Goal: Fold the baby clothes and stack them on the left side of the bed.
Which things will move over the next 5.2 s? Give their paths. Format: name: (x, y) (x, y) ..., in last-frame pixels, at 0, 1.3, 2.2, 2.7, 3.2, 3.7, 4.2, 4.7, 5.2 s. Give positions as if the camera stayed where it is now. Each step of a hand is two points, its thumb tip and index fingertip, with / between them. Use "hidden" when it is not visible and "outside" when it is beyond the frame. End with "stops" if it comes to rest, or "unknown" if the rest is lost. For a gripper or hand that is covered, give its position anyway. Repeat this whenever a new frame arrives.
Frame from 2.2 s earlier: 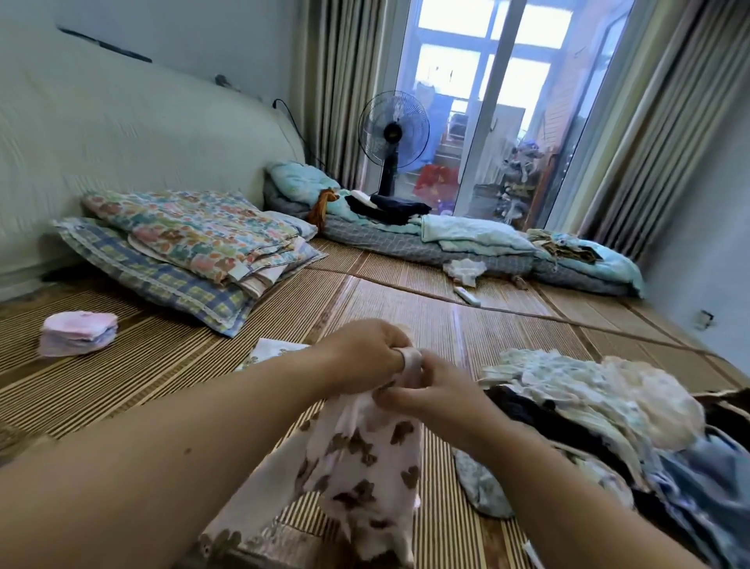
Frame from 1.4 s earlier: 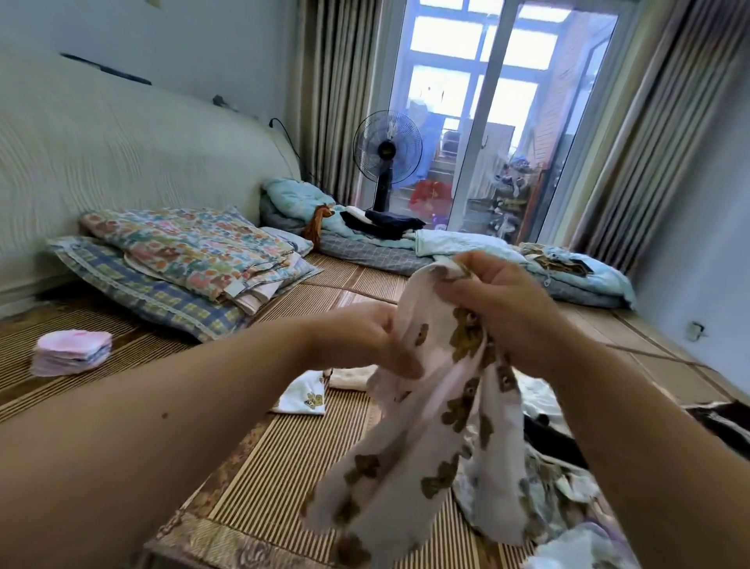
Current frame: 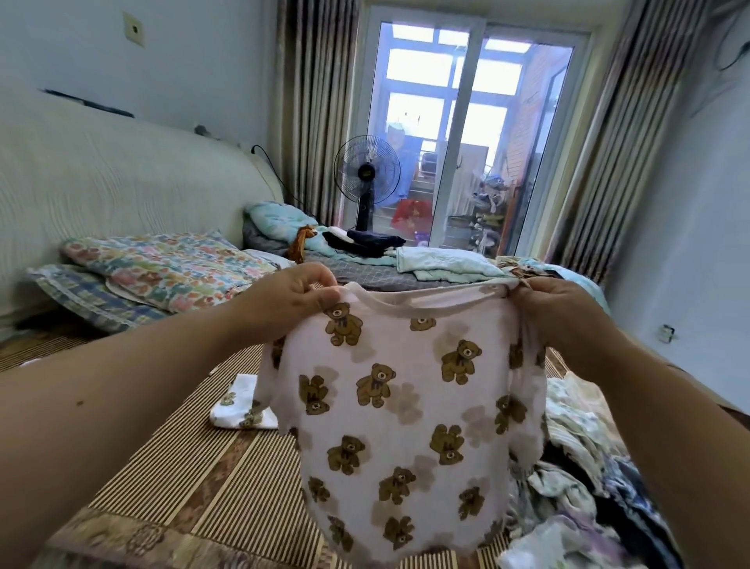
white teddy bear print shirt: (404, 417) (329, 517) (320, 544) (322, 533) (327, 548) (340, 482) (344, 463) (343, 476) (329, 483)
left hand: (344, 290)/(342, 297) (280, 409)/(285, 404) (209, 453)/(218, 441) (257, 422)/(260, 425) (300, 459)/(279, 457) (316, 380)/(317, 378) (304, 430)/(308, 418) (288, 471)/(300, 461) (268, 518)/(291, 504)
right hand: (508, 282)/(492, 301) (404, 408)/(401, 410) (449, 485)/(461, 498) (423, 445)/(428, 445) (386, 470)/(406, 462) (406, 390)/(411, 386) (416, 442)/(418, 440) (384, 498)/(385, 492) (297, 529)/(293, 524)

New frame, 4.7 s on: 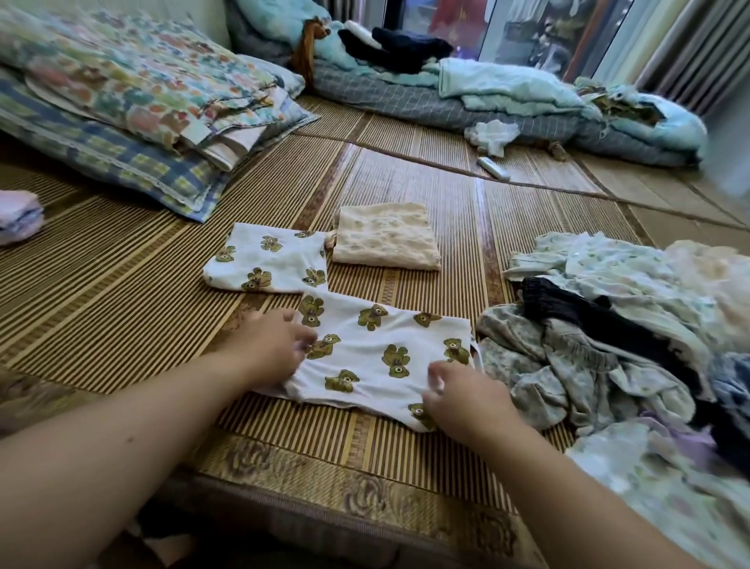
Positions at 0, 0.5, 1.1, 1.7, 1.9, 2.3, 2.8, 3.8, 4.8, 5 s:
white teddy bear print shirt: (375, 358) (363, 371) (359, 373) (386, 360) (386, 356) (345, 267) (277, 258) (285, 257) stops
dark dotted pants: (604, 328) (604, 328) (604, 328) (604, 328) (604, 328) (604, 328) (604, 328) (550, 325) (708, 228) (719, 191)
left hand: (306, 345)/(321, 333) (284, 403)/(311, 385) (269, 365)/(254, 372) (379, 318)/(350, 307) (371, 327)/(345, 325) (303, 232)/(308, 239) (232, 250)/(222, 242) (579, 317)/(556, 282) outside outside
right hand: (424, 383)/(425, 373) (320, 423)/(315, 413) (366, 418)/(361, 434) (440, 338)/(467, 340) (405, 362)/(441, 364) (380, 270)/(386, 250) (336, 241)/(340, 231) (637, 347)/(644, 336) outside outside

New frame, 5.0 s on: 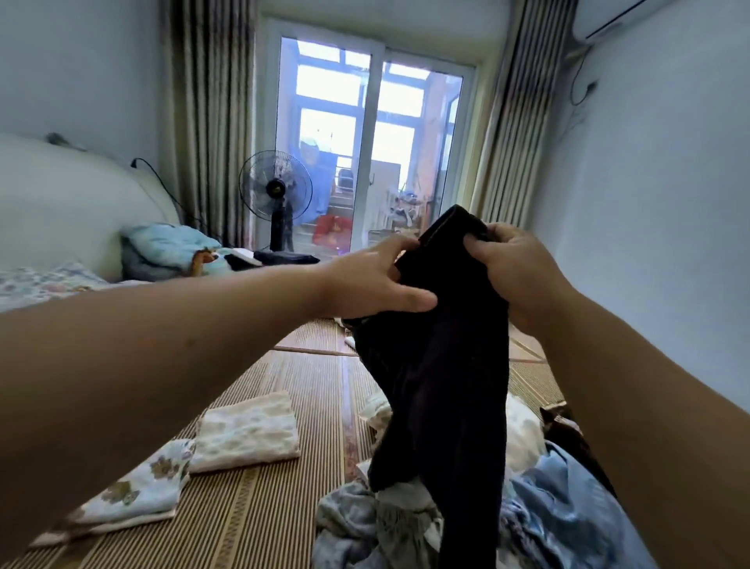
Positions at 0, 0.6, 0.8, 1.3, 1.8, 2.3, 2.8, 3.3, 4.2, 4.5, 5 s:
dark dotted pants: (445, 364) (297, 305) (232, 307) (208, 358) (204, 324) (249, 363) (265, 299) (247, 508) outside outside outside
left hand: (436, 298)/(423, 250) (191, 121)/(173, 146) (145, 85)/(132, 106) (80, 163)/(94, 146) (159, 112)/(137, 127) (207, 262)/(211, 251) (247, 208)/(243, 202) outside outside outside (149, 545)/outside
right hand: (459, 235)/(452, 236) (375, 158)/(360, 127) (308, 136)/(295, 139) (255, 184)/(250, 185) (194, 131)/(169, 120) (246, 244)/(259, 215) (287, 226)/(297, 216) outside outside outside (274, 530)/(267, 534)

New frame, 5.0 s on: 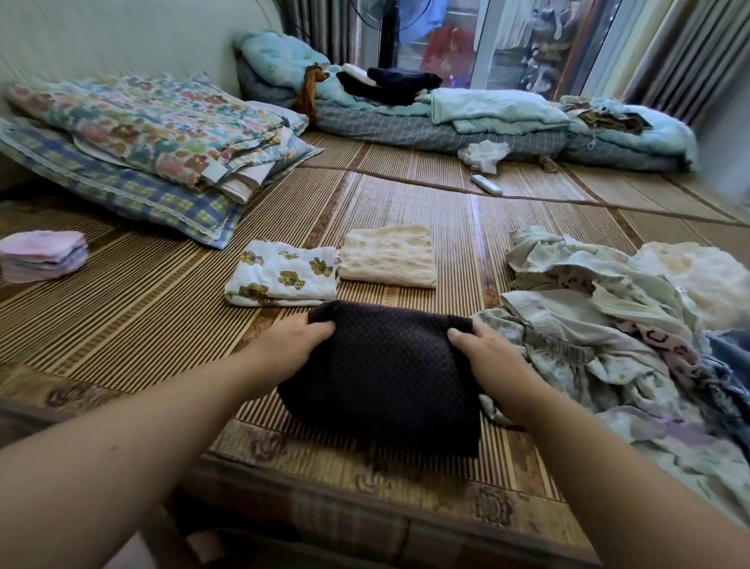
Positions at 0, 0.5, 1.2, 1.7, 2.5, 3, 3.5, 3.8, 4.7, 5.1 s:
dark dotted pants: (384, 375) (391, 368) (386, 386) (397, 233) (379, 245) stops
pink leopard print shorts: (662, 340) (662, 340) (662, 340) (662, 340) (662, 340) (662, 340) (680, 360) (714, 259) (495, 299) (426, 324)
left hand: (338, 318)/(340, 339) (390, 382)/(394, 344) (355, 378)/(350, 378) (363, 224)/(349, 210) (477, 288)/(485, 261) (658, 382)/(673, 328) (694, 325)/(685, 334) outside (519, 120)/(558, 84) (454, 211)/(511, 161)
right hand: (444, 330)/(433, 333) (389, 388)/(398, 353) (414, 385)/(431, 379) (438, 231)/(443, 218) (488, 269)/(498, 235) (703, 391)/(743, 359) (697, 387)/(707, 356) outside/(749, 313) (615, 184)/(614, 163) (426, 246)/(485, 228)

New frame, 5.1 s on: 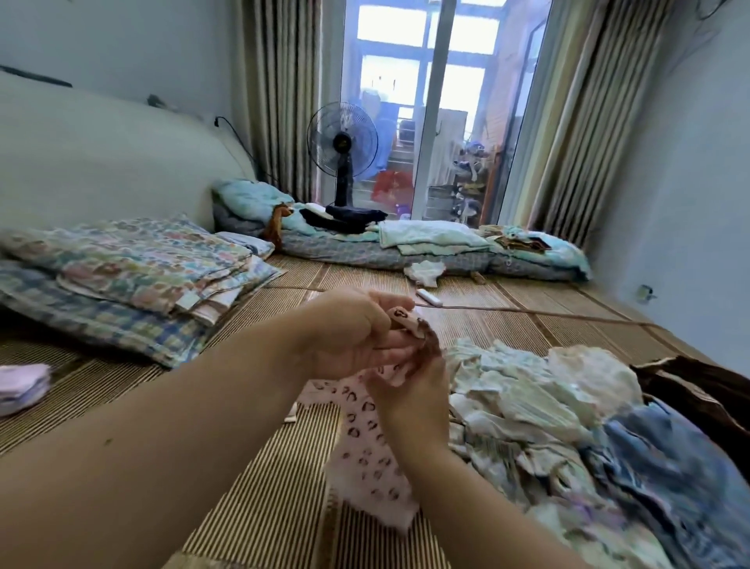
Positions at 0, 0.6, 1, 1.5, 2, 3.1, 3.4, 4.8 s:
pink leopard print shorts: (369, 434) (315, 412) (367, 412) (358, 418) (353, 351) (365, 482) (363, 487) (230, 390)
left hand: (379, 348)/(414, 312) (293, 299)/(290, 319) (329, 312)/(328, 335) (354, 343)/(340, 275) (336, 297)/(348, 291) (328, 445)/(306, 439) (333, 477)/(318, 484) (360, 416)/(358, 385)
right hand: (366, 368)/(411, 351) (410, 334)/(410, 349) (371, 317)/(375, 345) (375, 322)/(357, 323) (389, 299)/(384, 307) (399, 442)/(410, 440) (382, 488)/(397, 490) (370, 397)/(367, 385)

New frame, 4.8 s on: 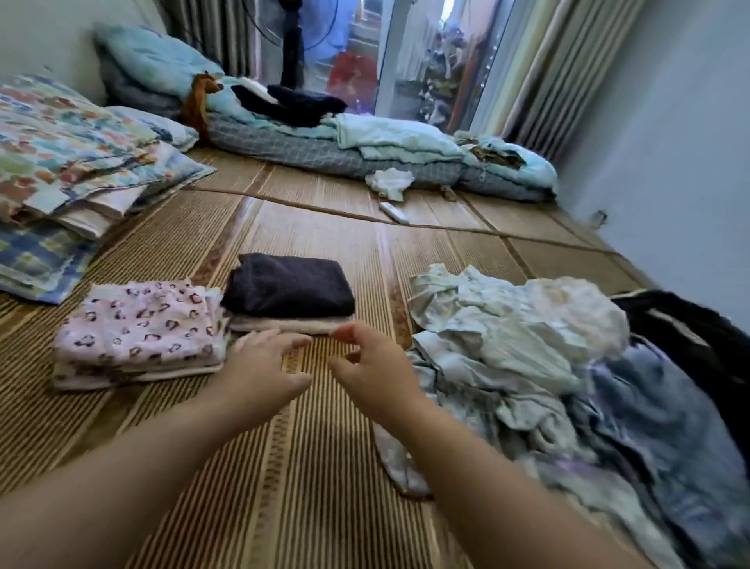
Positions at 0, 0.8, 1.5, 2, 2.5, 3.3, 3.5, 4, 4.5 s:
cream top with dotted bodice: (516, 338) (512, 346) (624, 252) (653, 256) (510, 368) (340, 392) (293, 387) (252, 494) (260, 520)
left hand: (314, 374)/(312, 330) (464, 399)/(463, 379) (545, 354)/(513, 285) (499, 187)/(537, 199) (618, 323)/(574, 246) (145, 215)/(170, 231) outside (189, 306)/(195, 299) (168, 422)/(158, 429)
right hand: (328, 353)/(325, 335) (507, 377)/(504, 362) outside/(741, 128) outside (573, 99)/(583, 42) (552, 211)/(558, 229) (572, 234)/(530, 233) (393, 381)/(384, 383) (362, 427)/(366, 435)

